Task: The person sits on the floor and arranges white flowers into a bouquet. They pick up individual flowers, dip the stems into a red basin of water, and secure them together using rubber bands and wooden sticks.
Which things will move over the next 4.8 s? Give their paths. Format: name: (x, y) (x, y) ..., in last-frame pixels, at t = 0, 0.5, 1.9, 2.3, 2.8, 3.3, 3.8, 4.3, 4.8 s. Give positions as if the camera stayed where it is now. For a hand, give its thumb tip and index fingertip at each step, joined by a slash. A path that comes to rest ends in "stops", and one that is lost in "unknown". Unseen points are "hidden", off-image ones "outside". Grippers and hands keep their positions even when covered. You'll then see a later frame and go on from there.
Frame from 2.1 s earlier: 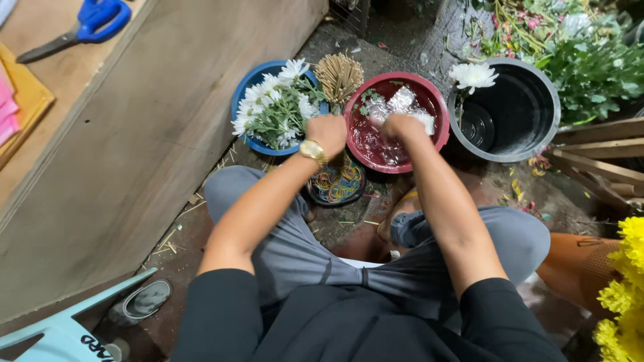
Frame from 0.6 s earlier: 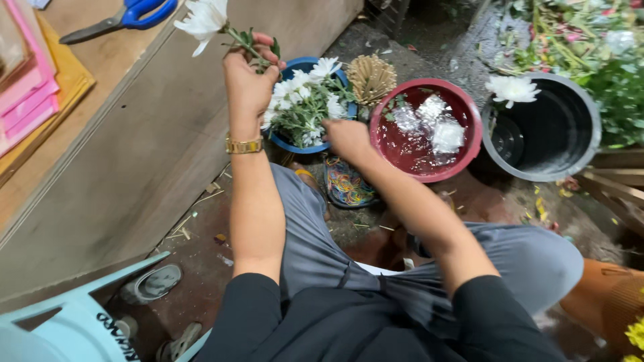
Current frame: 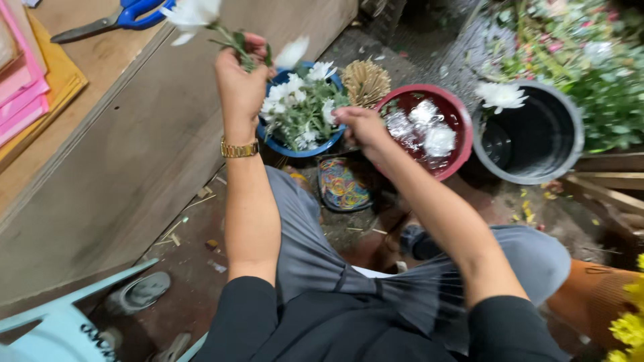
white chrysanthemum bunch: (213, 24) (364, 43) (359, 58) (360, 51) (301, 37) (368, 59) (367, 70) (373, 64) (357, 47)
left hand: (265, 67)/(265, 46) (380, 94)/(370, 91) (400, 78)/(362, 80) (398, 73)/(379, 74) (336, 52)/(328, 65) (396, 99)/(393, 95) (400, 108)/(401, 88) (401, 118)/(402, 90) (386, 87)/(379, 79)
right hand: (338, 119)/(333, 114) (392, 111)/(396, 102) (385, 107)/(402, 86) (397, 103)/(394, 97) (386, 130)/(393, 140) (406, 128)/(410, 71) (396, 125)/(399, 101) (394, 118)/(400, 97) (391, 137)/(425, 102)

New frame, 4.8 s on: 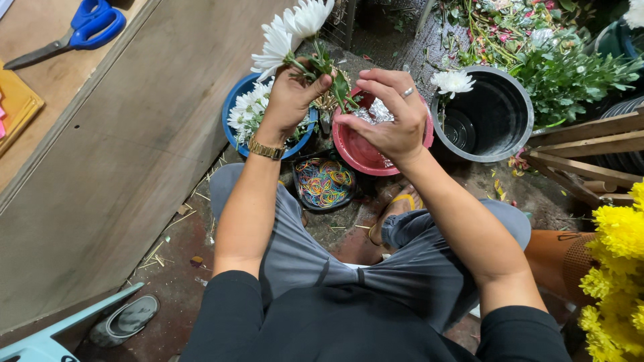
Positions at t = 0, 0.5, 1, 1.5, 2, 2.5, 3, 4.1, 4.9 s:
white chrysanthemum bunch: (300, 44) (309, 45) (308, 44) (269, 44) (312, 45) (340, 53) (233, 37) (172, 40) (368, 57)
left hand: (331, 79)/(325, 73) (337, 78)/(335, 77) (337, 71)/(332, 72) (303, 53)/(306, 58) (337, 75)/(331, 74) (345, 95)/(346, 80) (257, 49)/(258, 49) (178, 37)/(181, 41) (354, 89)/(357, 87)
right hand: (336, 120)/(360, 83) (342, 106)/(342, 91) (348, 100)/(348, 95) (388, 64)/(392, 65) (340, 112)/(341, 94) (346, 99)/(349, 95) (337, 123)/(333, 118) (280, 133)/(283, 126) (360, 96)/(364, 91)

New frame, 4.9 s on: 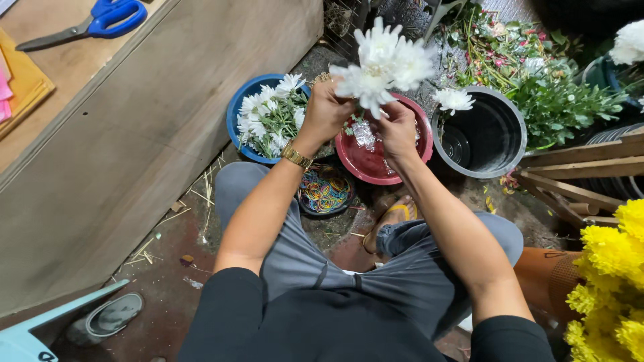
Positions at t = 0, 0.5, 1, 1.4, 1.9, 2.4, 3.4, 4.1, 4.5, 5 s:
white chrysanthemum bunch: (380, 70) (380, 62) (365, 46) (353, 40) (260, 25) (391, 77) (386, 67) (358, 41) (362, 39) (384, 73)
left hand: (366, 100)/(370, 97) (368, 101)/(375, 89) (373, 95)/(368, 87) (369, 96)/(368, 97) (302, 50)/(305, 58) (382, 101)/(377, 92) (373, 104)/(374, 108) (363, 95)/(360, 78) (369, 94)/(371, 97) (380, 102)/(373, 112)
right hand: (368, 107)/(372, 102) (360, 108)/(361, 110) (349, 117)/(367, 86) (367, 105)/(373, 97) (352, 157)/(352, 159) (378, 116)/(379, 101) (368, 108)/(363, 110) (373, 107)/(365, 101) (373, 105)/(368, 100) (369, 101)/(378, 101)

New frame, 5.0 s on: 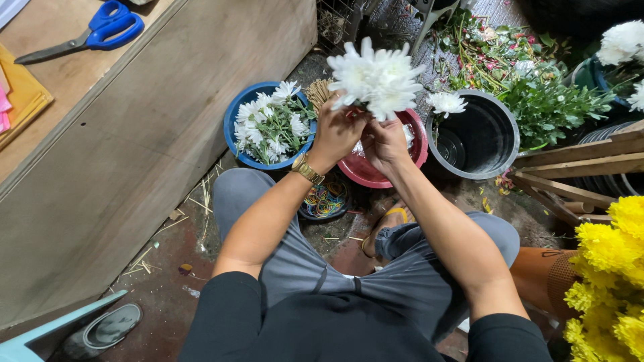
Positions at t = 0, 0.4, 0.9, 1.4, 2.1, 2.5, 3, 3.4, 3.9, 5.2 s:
white chrysanthemum bunch: (375, 79) (369, 87) (328, 54) (347, 61) (349, 51) (349, 42) (336, 43) (347, 37) (363, 43) (375, 54)
small clear plastic bag: hidden hidden (372, 151) (378, 140) (384, 139) (387, 139) (381, 107) (376, 114) (369, 118) (370, 114)
left hand: (373, 108)/(366, 117) (359, 115)/(353, 122) (334, 88)/(332, 91) (341, 102)/(330, 106) (366, 97)/(358, 102) (345, 88)/(348, 97) (380, 103)/(359, 99) (371, 112)/(354, 102) (361, 111)/(348, 105) (369, 117)/(350, 114)
right hand: (363, 107)/(371, 107) (363, 110)/(368, 101) (369, 155)/(374, 159) (387, 136)/(384, 142) (392, 164)/(394, 166) (390, 146)/(389, 148) (381, 103)/(383, 97) (375, 111)/(378, 104) (375, 105)/(377, 110) (377, 109)/(376, 104)

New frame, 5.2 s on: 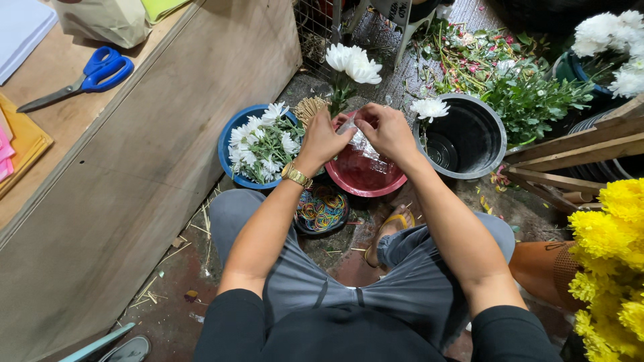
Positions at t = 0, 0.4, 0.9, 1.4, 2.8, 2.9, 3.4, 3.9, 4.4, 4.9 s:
white chrysanthemum bunch: (349, 72) (344, 70) (314, 48) (335, 53) (321, 60) (316, 55) (318, 63) (327, 76) (297, 90) (297, 90)
small clear plastic bag: (351, 127) (353, 130) (352, 131) (351, 153) (348, 160) (348, 165) (349, 163) (362, 166) (356, 138) (357, 137)
left hand: (350, 130)/(333, 129) (347, 128)/(340, 128) (331, 91)/(312, 99) (312, 99)/(314, 84) (307, 97)/(318, 97) (304, 96)/(313, 91) (316, 103)/(322, 103) (331, 114)/(325, 109) (341, 108)/(315, 110) (338, 106)/(322, 104)
right hand: (358, 121)/(357, 117) (355, 123)/(356, 113) (355, 124)/(361, 125) (346, 158)/(361, 166) (340, 154)/(362, 170) (345, 166)/(365, 177) (342, 159)/(364, 171) (356, 165)/(373, 163) (365, 134)/(350, 126) (361, 131)/(357, 122)

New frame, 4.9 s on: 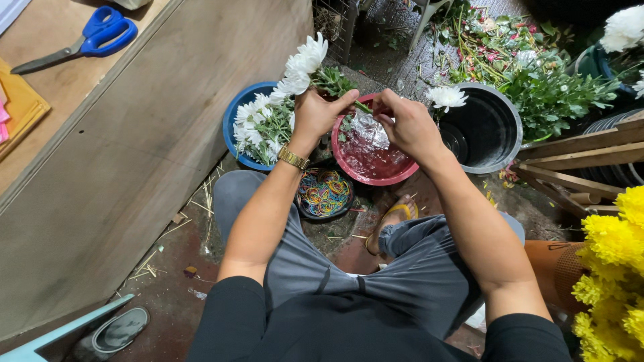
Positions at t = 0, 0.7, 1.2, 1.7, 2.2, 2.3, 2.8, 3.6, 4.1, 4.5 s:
white chrysanthemum bunch: (313, 70) (356, 98) (356, 97) (355, 84) (341, 78) (344, 78) (312, 74) (286, 57) (346, 67) (351, 79)
small clear plastic bag: (373, 125) (364, 133) (368, 133) (361, 122) (345, 118) (346, 119) (332, 113) (313, 105) (349, 124) (352, 131)
thin wooden stick: hidden hidden hidden hidden hidden hidden hidden hidden (370, 142) (357, 145)
left hand: (356, 90)/(339, 86) (341, 120)/(346, 116) (348, 119)/(348, 117) (360, 110)/(355, 108) (353, 103)/(342, 90) (358, 103)/(346, 90) (340, 95)/(322, 89) (317, 90)/(286, 72) (364, 116)/(341, 88) (366, 117)/(349, 88)
right hand: (377, 119)/(375, 109) (372, 125)/(377, 111) (370, 122)/(372, 105) (374, 155)/(359, 142) (331, 187)/(329, 189) (333, 190)/(330, 191) (323, 168)/(320, 171) (329, 99)/(327, 100) (375, 111)/(376, 107) (362, 110)/(365, 110)

